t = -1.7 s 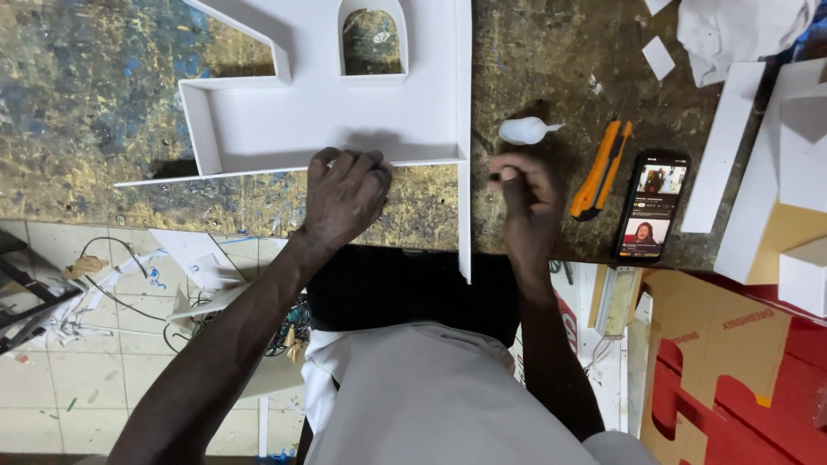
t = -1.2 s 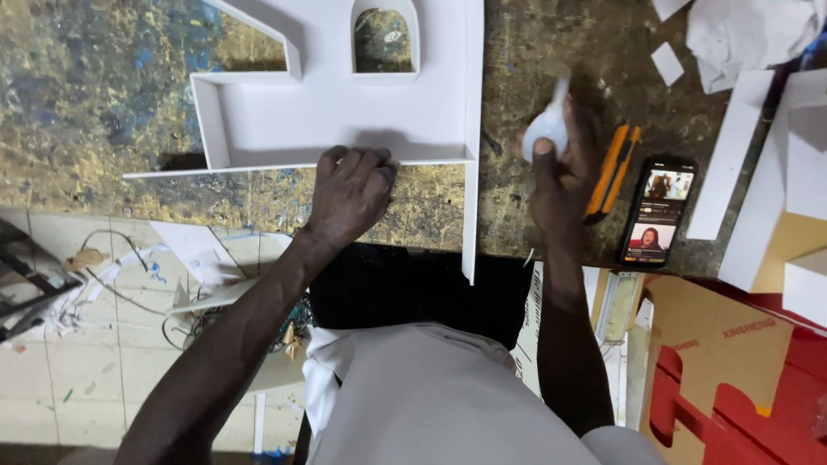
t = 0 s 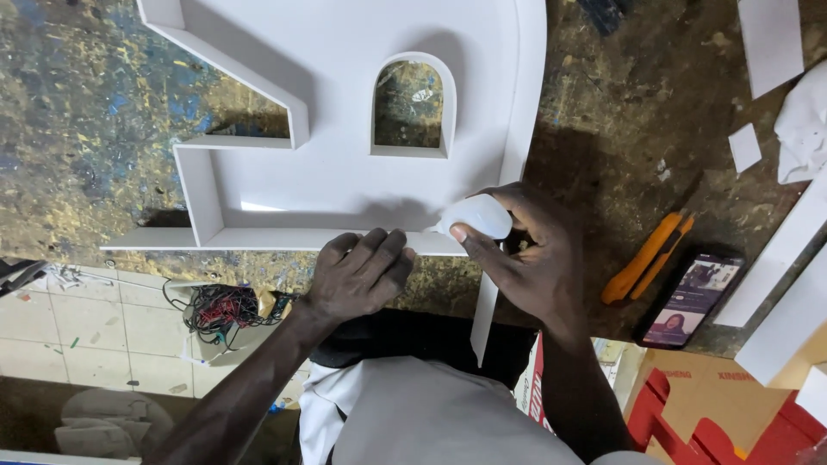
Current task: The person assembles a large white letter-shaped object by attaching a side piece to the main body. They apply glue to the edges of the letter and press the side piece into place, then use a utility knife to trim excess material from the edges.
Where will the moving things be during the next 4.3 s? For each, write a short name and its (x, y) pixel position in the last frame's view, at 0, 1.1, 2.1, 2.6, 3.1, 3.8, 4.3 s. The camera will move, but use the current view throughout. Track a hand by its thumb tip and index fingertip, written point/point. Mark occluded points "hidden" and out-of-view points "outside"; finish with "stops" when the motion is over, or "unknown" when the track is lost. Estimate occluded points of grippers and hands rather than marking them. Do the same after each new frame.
large white letter R: (346, 110) (343, 111) (337, 123) (333, 136) (337, 140) stops
small translucent glue bottle: (476, 217) (483, 214) (442, 263) (440, 256) (443, 260) (439, 255) (441, 241)
left hand: (412, 266)/(412, 255) (409, 262)/(409, 251) (331, 243)/(334, 244) (335, 249)/(332, 257) (336, 250)/(332, 259) (337, 251)/(334, 260) (342, 247)/(336, 255)
right hand: (457, 235)/(469, 202) (472, 230)/(483, 198) (430, 273)/(425, 253) (427, 271)/(422, 253) (432, 272)/(422, 252) (425, 270)/(416, 246) (425, 261)/(420, 234)

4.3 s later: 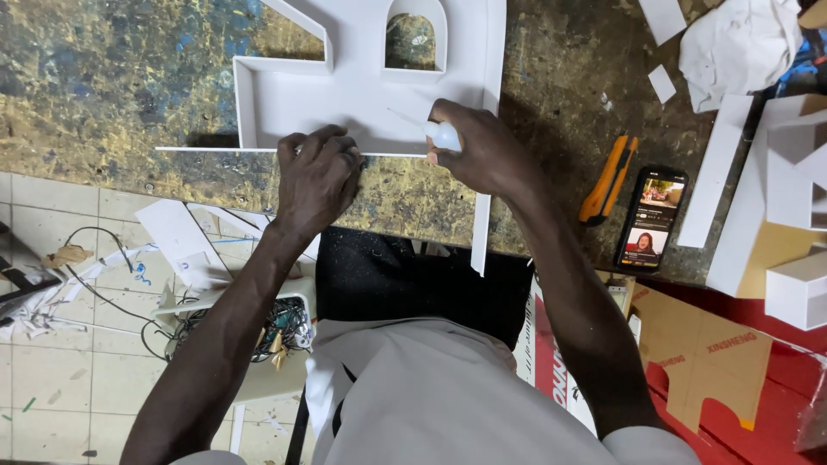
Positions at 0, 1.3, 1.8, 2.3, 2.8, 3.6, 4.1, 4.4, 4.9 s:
small translucent glue bottle: (443, 136) (443, 137) (441, 136) (440, 138) (465, 115) (411, 86) (395, 87) (415, 85) (425, 92)
left hand: (360, 156)/(356, 159) (361, 159)/(358, 164) (360, 154)/(357, 163) (361, 157)/(359, 162) (360, 153)/(357, 160) (361, 176)/(366, 163) (357, 168)/(366, 159) stops
right hand: (431, 156)/(426, 130) (434, 159)/(429, 134) (438, 162)/(430, 132) (439, 160)/(431, 131) (448, 138)/(450, 86) (394, 94)/(397, 64) (397, 90)/(400, 61) (409, 89)/(413, 59) (415, 102)/(423, 71)

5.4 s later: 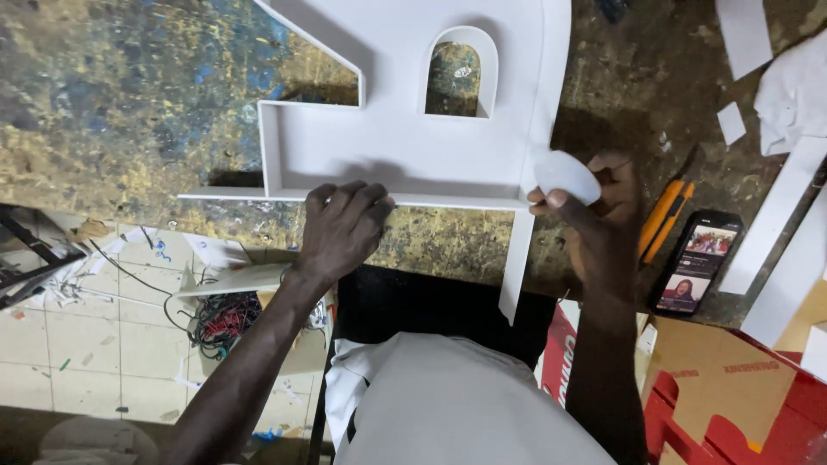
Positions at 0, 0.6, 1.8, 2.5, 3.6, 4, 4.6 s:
large white letter R: (395, 80) (412, 102) (446, 123) (445, 125) (442, 113) (442, 99) (441, 102)
small translucent glue bottle: (566, 177) (521, 206) (505, 204) (501, 197) (506, 180) (477, 167) (449, 166)
left hand: (385, 211)/(389, 201) (313, 206)/(316, 196) (378, 222)/(387, 214) (387, 217)/(393, 211) (386, 217)/(393, 212) (387, 214)/(392, 215) (387, 221)/(392, 221)
right hand: (554, 190)/(582, 168) (499, 212)/(506, 194) (492, 217)/(490, 210) (490, 215)/(487, 195) (486, 198)/(491, 153) (456, 180)/(470, 160) (430, 173)/(448, 167)

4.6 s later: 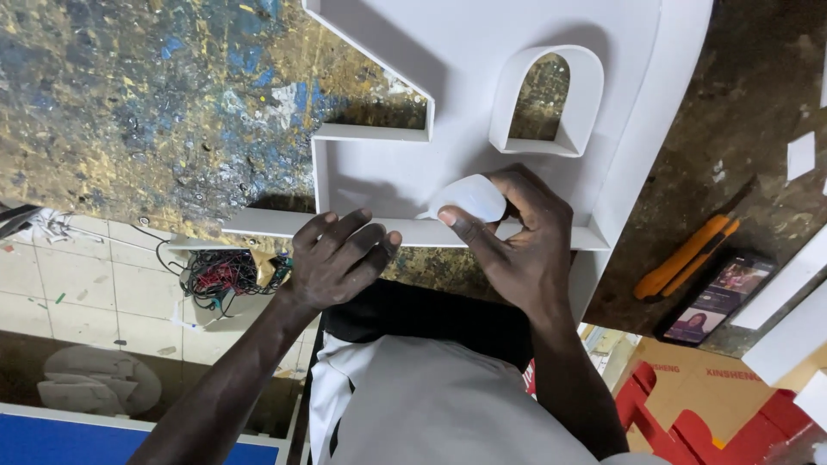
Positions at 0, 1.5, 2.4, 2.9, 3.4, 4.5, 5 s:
large white letter R: (465, 103) (467, 118) (467, 134) (466, 139) (468, 139) (467, 130) (467, 120)
small translucent glue bottle: (468, 200) (486, 260) (466, 242) (462, 240) (463, 241) (460, 235) (470, 230)
left hand: (389, 238)/(394, 240) (344, 229)/(344, 230) (344, 226)/(345, 234) (345, 228)/(345, 237) (347, 229)/(343, 241) (351, 231)/(351, 237) (355, 229)/(350, 232)
right hand: (444, 207)/(466, 198) (460, 265)/(478, 235) (458, 251)/(448, 241) (451, 251)/(443, 238) (452, 253)/(445, 241) (455, 250)/(449, 239) (450, 255)/(442, 215)

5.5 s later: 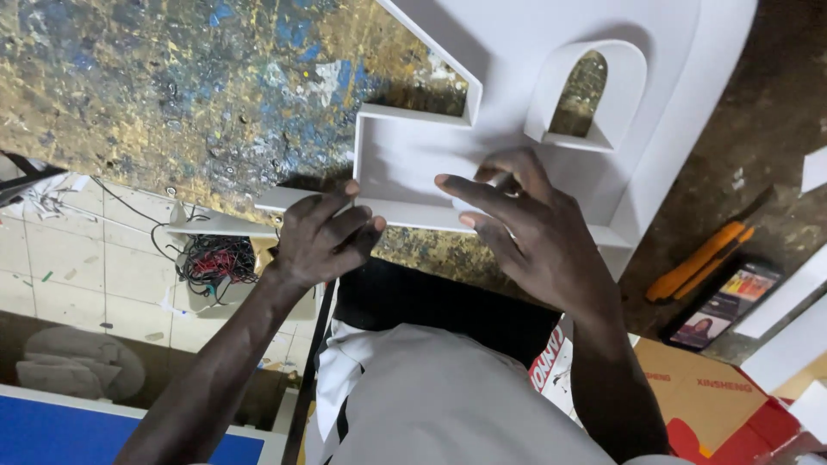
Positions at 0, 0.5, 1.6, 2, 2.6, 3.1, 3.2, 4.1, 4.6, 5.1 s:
small translucent glue bottle: (485, 198) (465, 189) (466, 184) (412, 189) (442, 201) (436, 225) (434, 229) (428, 220) (433, 202) (565, 209)
left hand: (378, 219)/(378, 225) (386, 229)/(371, 235) (381, 225)/(362, 241) (379, 222)/(371, 233) (380, 219)/(343, 245) (366, 221)/(364, 227) (362, 220)/(367, 226) (357, 216)/(358, 219) (355, 218)/(354, 220) (355, 211)/(362, 212)
right hand: (472, 222)/(455, 175) (455, 200)/(452, 169) (451, 190)/(455, 163) (397, 199)/(400, 170) (424, 209)/(434, 178) (422, 235)/(438, 204) (418, 235)/(432, 208) (413, 227)/(423, 203) (420, 212)/(433, 185) (546, 236)/(581, 191)

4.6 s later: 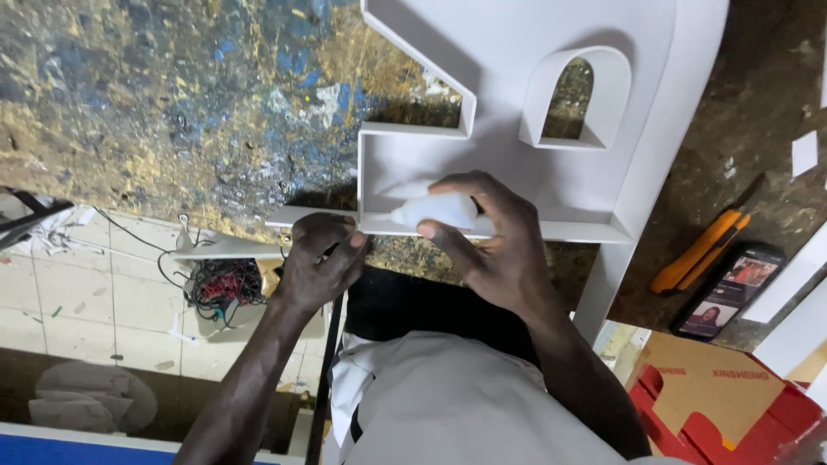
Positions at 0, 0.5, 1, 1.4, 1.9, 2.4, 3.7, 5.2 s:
large white letter R: (501, 103) (498, 97) (501, 87) (514, 86) (537, 107) (546, 113) (537, 127) (541, 141)
small translucent glue bottle: (435, 212) (565, 210) (768, 199) (729, 177) (743, 211) stops
orange utility knife: (699, 251) (699, 251) (699, 251) (699, 251) (699, 251) (704, 241) (528, 261) (485, 294)
left hand: (360, 232)/(360, 234) (360, 226)/(368, 226) (365, 218)/(358, 228) (368, 219)/(368, 233) (365, 228)/(358, 194) (400, 243)/(395, 226) (419, 276)/(428, 182) (427, 273)/(429, 252)
right hand: (424, 222)/(434, 196) (545, 237)/(575, 191) (713, 186)/(752, 176) (677, 189)/(770, 165) (631, 248)/(651, 222) (685, 254)/(747, 247) (531, 287)/(561, 239) (458, 323)/(479, 265)

